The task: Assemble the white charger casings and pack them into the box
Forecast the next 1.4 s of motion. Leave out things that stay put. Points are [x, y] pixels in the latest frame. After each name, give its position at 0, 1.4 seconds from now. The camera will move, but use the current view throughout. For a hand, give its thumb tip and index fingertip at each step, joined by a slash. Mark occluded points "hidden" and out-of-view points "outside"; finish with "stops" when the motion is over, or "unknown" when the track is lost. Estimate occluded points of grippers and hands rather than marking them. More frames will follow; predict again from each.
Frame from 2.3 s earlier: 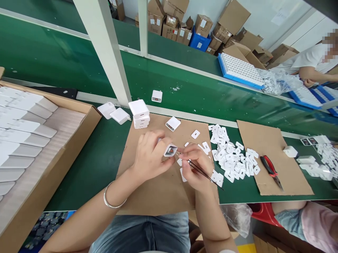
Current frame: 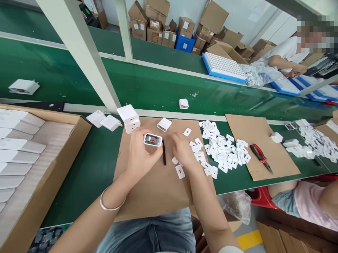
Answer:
white charger casing: [153, 140] [162, 144]
white charger end cap: [187, 131] [165, 144]
left hand: [159, 143]/[154, 136] [159, 142]/[162, 140]
right hand: [177, 144]/[165, 136] [164, 149]/[162, 137]

